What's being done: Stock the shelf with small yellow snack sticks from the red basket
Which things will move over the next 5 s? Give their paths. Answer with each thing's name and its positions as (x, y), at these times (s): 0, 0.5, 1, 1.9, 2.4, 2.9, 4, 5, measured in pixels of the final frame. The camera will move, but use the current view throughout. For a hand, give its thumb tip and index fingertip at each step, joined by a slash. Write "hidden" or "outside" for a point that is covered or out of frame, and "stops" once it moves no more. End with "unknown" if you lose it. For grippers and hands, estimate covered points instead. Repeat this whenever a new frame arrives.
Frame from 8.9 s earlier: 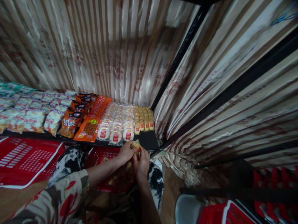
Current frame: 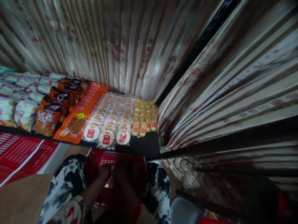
small yellow snack stick packet: hidden (118, 170) (126, 170) (134, 162) (140, 159) (140, 160) (143, 155) (151, 140)

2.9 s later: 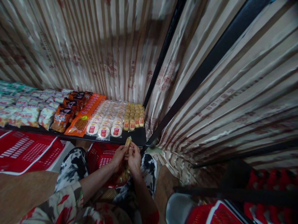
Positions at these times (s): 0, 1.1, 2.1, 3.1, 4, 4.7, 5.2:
small yellow snack stick packet: (128, 144) (130, 140) (137, 132) (139, 127) (137, 125) stops
left hand: (130, 147)/(130, 148) (130, 144)/(131, 146) (135, 136)/(135, 134) (135, 132)/(136, 129) (134, 133)/(135, 129) (134, 133)/(136, 126) (136, 132)/(135, 126)
right hand: (131, 148)/(130, 143) (130, 145)/(132, 141) (139, 136)/(140, 130) (140, 130)/(142, 126) (138, 129)/(139, 126) stops

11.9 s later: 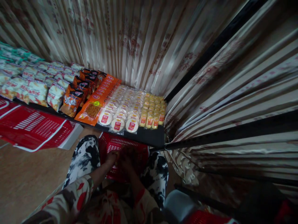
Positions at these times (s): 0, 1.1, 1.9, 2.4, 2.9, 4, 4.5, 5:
small yellow snack stick packet: hidden (123, 153) (132, 149) (138, 146) (146, 142) hidden hidden (164, 124)

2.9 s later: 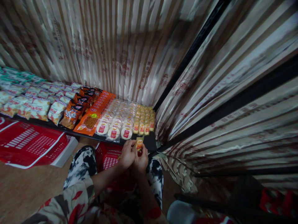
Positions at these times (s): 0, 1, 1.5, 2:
small yellow snack stick packet: (139, 146) hidden hidden (154, 130)
left hand: (133, 148)/(137, 143) (152, 144)/(154, 138) (153, 140)/(153, 134) (151, 138)/(151, 134)

